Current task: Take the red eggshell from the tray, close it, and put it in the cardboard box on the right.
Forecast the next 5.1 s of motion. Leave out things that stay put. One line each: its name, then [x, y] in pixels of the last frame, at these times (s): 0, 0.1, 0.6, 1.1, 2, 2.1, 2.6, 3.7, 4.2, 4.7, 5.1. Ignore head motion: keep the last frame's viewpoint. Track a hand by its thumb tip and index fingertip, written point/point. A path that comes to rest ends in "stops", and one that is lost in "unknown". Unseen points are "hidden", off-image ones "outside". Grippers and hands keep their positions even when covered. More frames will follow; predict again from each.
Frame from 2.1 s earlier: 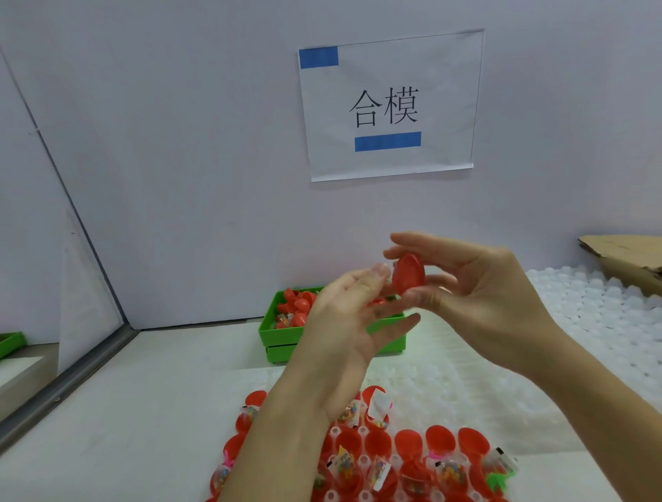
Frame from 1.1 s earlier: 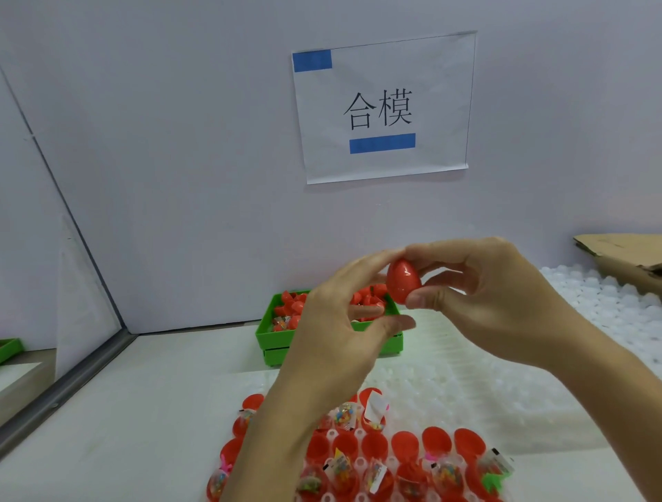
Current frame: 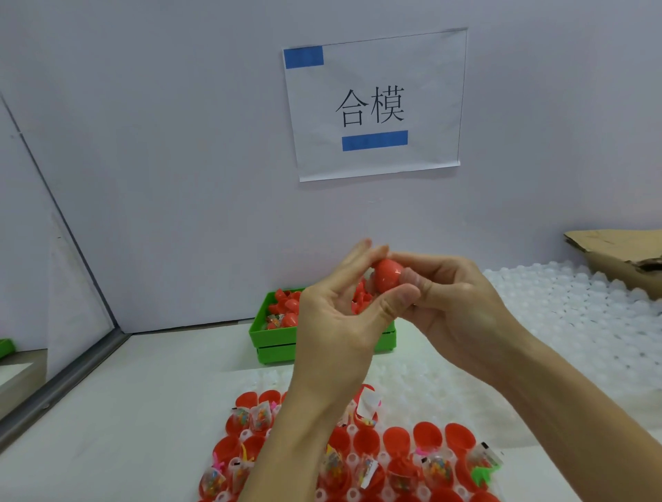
red plastic eggshell: [388, 276] [386, 274] [380, 279] [389, 264] [381, 262] [382, 264] [378, 268] [329, 247] [358, 276] [379, 270] [367, 275]
left hand: [420, 289]/[395, 240] [413, 280]/[387, 232] [396, 274]/[406, 258] [424, 276]/[392, 212] [406, 284]/[389, 234] [404, 287]/[388, 232] [390, 281]/[395, 242] [322, 232]/[347, 247] [382, 289]/[366, 256] [403, 287]/[383, 237] [381, 291]/[374, 245]
right hand: [398, 274]/[368, 264] [397, 268]/[365, 259] [386, 272]/[355, 271] [399, 270]/[359, 240] [400, 272]/[386, 209] [399, 271]/[382, 216] [391, 271]/[376, 250] [387, 251]/[355, 264] [364, 267]/[362, 260] [394, 265]/[361, 263] [380, 270]/[366, 266]

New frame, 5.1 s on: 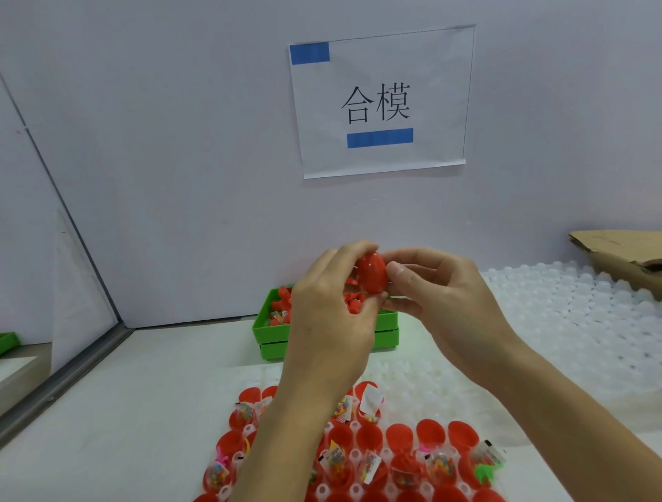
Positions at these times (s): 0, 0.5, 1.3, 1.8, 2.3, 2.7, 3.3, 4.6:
red plastic eggshell: [372, 272] [383, 270] [479, 242] hidden hidden hidden hidden hidden
red plastic eggshell with toy packet: [369, 402] [369, 402] [369, 402] [369, 402] [369, 402] [369, 402] [368, 400] [374, 328]
left hand: [386, 288]/[380, 242] [405, 289]/[386, 251] [491, 305]/[478, 233] [492, 305]/[485, 262] [402, 324]/[412, 321] [366, 321]/[372, 315] [370, 312]/[376, 317] [391, 336]/[375, 321]
right hand: [385, 267]/[372, 263] [398, 266]/[370, 279] [486, 246]/[470, 245] [621, 239]/[599, 235] [432, 296]/[418, 305] [382, 357]/[379, 366] [364, 372]/[362, 379] [384, 341]/[374, 311]

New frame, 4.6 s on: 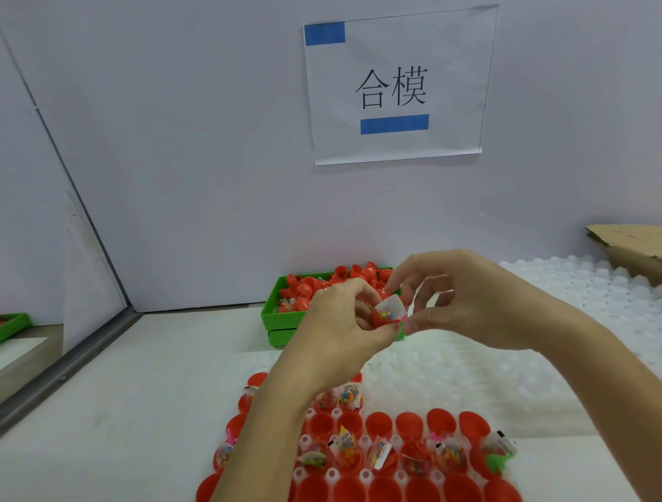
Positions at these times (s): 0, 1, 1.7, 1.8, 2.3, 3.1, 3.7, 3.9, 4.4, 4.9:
red plastic eggshell with toy packet: [389, 315] [398, 320] [400, 326] [400, 327] [401, 333] [397, 326] [404, 315] [404, 315] [400, 320] [403, 321]
left hand: [404, 324]/[388, 309] [410, 333]/[400, 312] [411, 338]/[400, 314] [411, 339]/[402, 317] [408, 340]/[404, 326] [406, 331]/[403, 315] [412, 326]/[401, 308] [414, 326]/[404, 308] [408, 321]/[396, 309] [411, 325]/[396, 320]
right hand: [397, 328]/[389, 298] [404, 319]/[390, 298] [401, 301]/[385, 312] [405, 299]/[384, 312] [405, 309]/[378, 325] [389, 309]/[371, 306] [422, 276]/[411, 284] [402, 293]/[398, 296] [394, 304]/[380, 313] [405, 305]/[410, 319]

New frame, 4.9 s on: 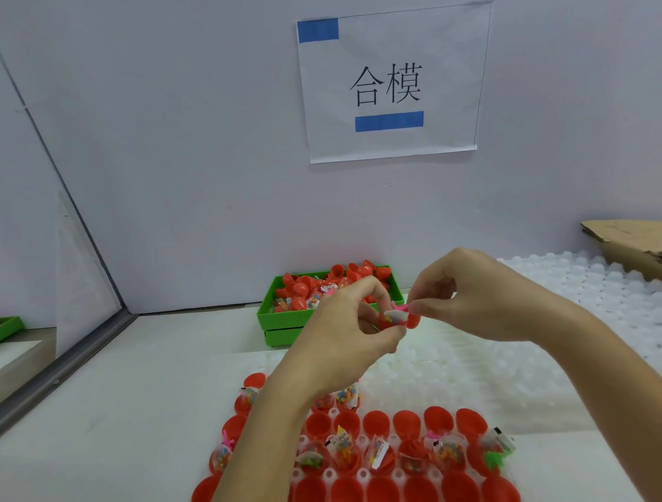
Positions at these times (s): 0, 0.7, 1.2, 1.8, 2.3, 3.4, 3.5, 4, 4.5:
red plastic eggshell with toy packet: [399, 319] [401, 328] [396, 323] [407, 301] [405, 290] [403, 288] [404, 287] [405, 276] [403, 275]
left hand: [408, 323]/[392, 318] [410, 333]/[390, 315] [409, 327]/[398, 317] [400, 292]/[403, 290] [393, 287]/[395, 281] [400, 291]/[393, 283] [401, 288]/[394, 279] [389, 273]/[393, 271] [393, 266]/[400, 263]
right hand: [401, 303]/[406, 317] [402, 305]/[395, 318] [386, 318]/[395, 326] [399, 283]/[404, 292] [420, 269]/[405, 297] [415, 277]/[395, 265] [416, 274]/[397, 265] [418, 268]/[401, 258] [413, 265]/[398, 253]

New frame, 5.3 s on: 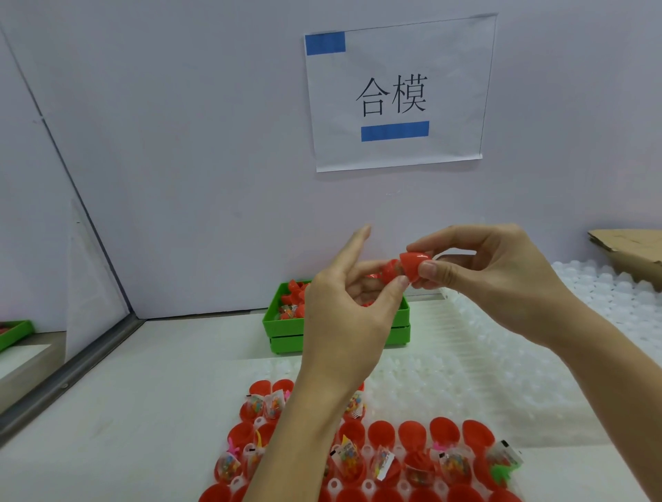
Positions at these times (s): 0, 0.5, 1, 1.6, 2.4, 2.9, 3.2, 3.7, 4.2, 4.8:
left hand: [411, 278]/[374, 221] [412, 285]/[404, 248] [402, 266]/[404, 243] [401, 267]/[403, 255] [406, 261]/[396, 246] [401, 271]/[395, 241] [406, 276]/[400, 249] [409, 275]/[399, 247] [412, 280]/[400, 250] [405, 273]/[393, 237]
right hand: [421, 267]/[407, 248] [417, 277]/[406, 253] [412, 278]/[406, 253] [411, 278]/[407, 249] [411, 275]/[403, 243] [417, 280]/[409, 248] [412, 285]/[408, 264] [416, 282]/[411, 256] [412, 286]/[407, 261] [430, 262]/[412, 236]

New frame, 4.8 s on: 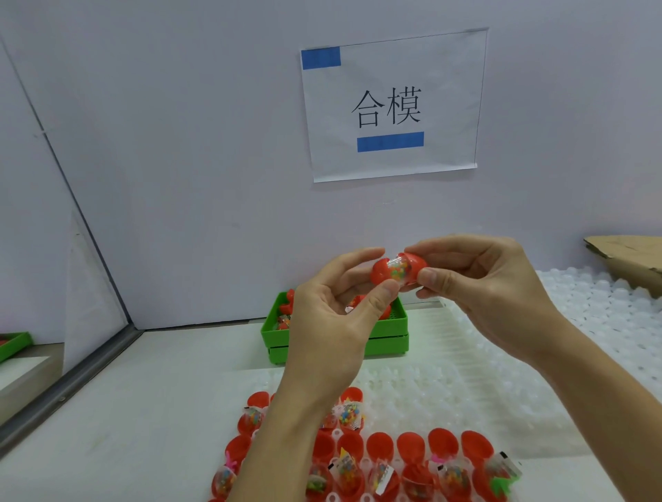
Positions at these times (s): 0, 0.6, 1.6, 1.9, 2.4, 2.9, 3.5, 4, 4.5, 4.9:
red plastic eggshell with toy packet: [399, 270] [398, 273] [396, 279] [393, 278] [392, 283] [396, 286] [406, 267] [405, 272] [398, 281] [392, 285]
left hand: [399, 285]/[388, 249] [398, 284]/[401, 262] [408, 300]/[396, 248] [398, 294]/[392, 259] [392, 295]/[390, 258] [377, 291]/[397, 268] [417, 281]/[407, 251] [396, 284]/[409, 252] [404, 287]/[405, 263] [415, 300]/[400, 272]
right hand: [424, 274]/[406, 248] [419, 277]/[407, 252] [409, 280]/[399, 258] [408, 289]/[398, 259] [406, 291]/[398, 266] [403, 288]/[394, 270] [424, 282]/[411, 246] [422, 287]/[410, 249] [407, 285]/[395, 262] [383, 282]/[370, 268]

